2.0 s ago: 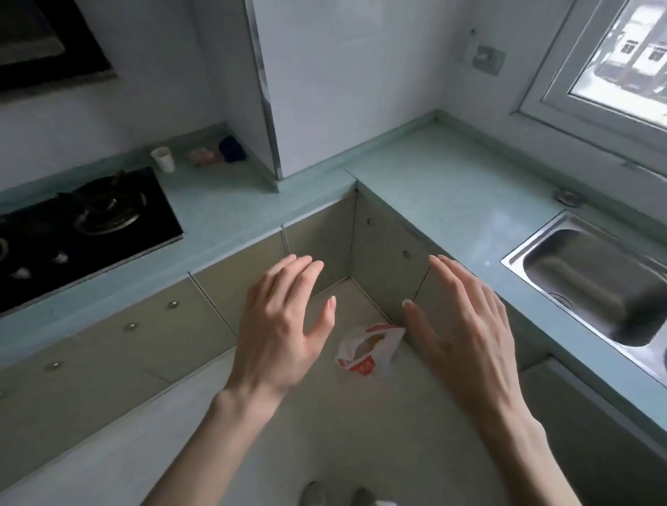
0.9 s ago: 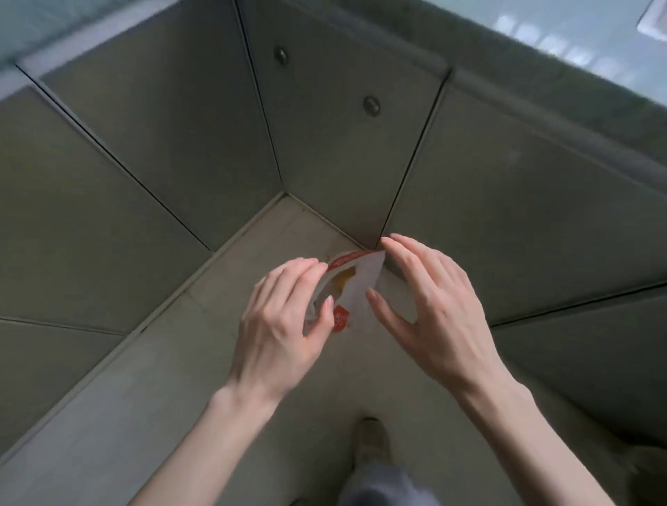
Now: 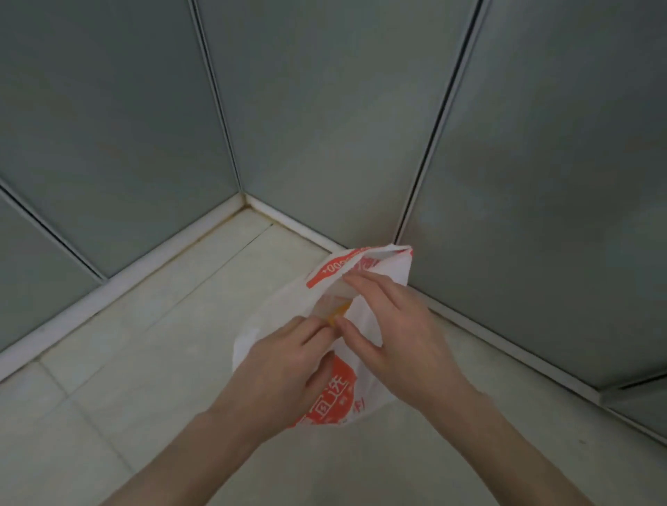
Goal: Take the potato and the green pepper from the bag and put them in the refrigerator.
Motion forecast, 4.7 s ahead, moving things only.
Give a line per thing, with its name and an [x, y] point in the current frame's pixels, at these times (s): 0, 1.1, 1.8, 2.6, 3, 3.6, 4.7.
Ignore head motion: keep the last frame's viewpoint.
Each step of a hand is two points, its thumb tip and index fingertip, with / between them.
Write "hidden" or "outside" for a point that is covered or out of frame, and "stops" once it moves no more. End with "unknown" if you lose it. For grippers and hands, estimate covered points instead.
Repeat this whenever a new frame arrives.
white plastic bag with red print: [328, 334] [360, 341] [364, 327] [367, 339] stops
yellow potato: [339, 311] [339, 311] [339, 311] [368, 311] [357, 314] [422, 266] hidden
green bell pepper: hidden [380, 347] [380, 347] [375, 347] [377, 337] [451, 330] hidden
left hand: [329, 353]/[338, 338] [315, 332]/[318, 303] [344, 306]/[344, 263] [355, 328]/[356, 299] [345, 334]/[342, 299] [395, 363]/[343, 285] unknown
right hand: [342, 319]/[347, 281] [394, 359]/[396, 327] [373, 325]/[378, 278] [371, 353]/[374, 335] [365, 345]/[377, 325] [434, 371]/[440, 302] unknown

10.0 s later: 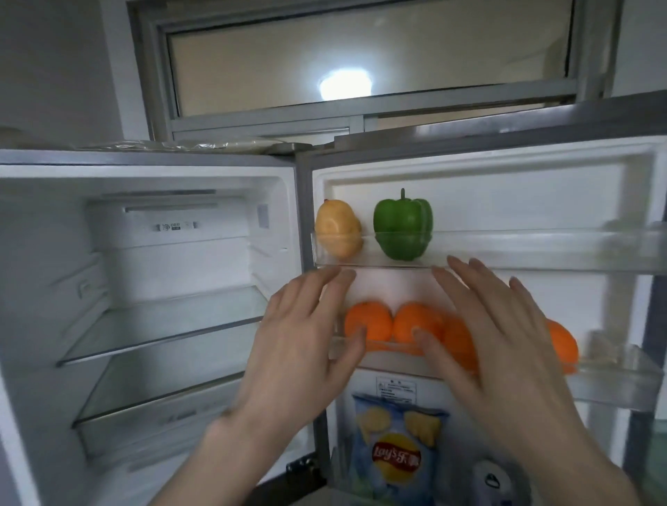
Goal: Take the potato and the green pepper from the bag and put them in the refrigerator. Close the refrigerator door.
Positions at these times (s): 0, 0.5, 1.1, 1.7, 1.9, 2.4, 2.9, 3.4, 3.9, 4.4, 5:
refrigerator door: [479, 329] [479, 329] [479, 329] [485, 327] [491, 332] [511, 379] [390, 471] [256, 378] [204, 338] [180, 311] [175, 305]
left hand: [359, 324]/[350, 276] [450, 418]/[425, 360] [631, 416]/[584, 361] outside/[634, 368] outside/[633, 385] outside unknown
right hand: [424, 333]/[439, 273] [564, 449]/[572, 365] outside [665, 360]/[636, 336] outside/[658, 355] outside outside outside outside/[205, 497] outside/[153, 477] [143, 491]/[161, 418]

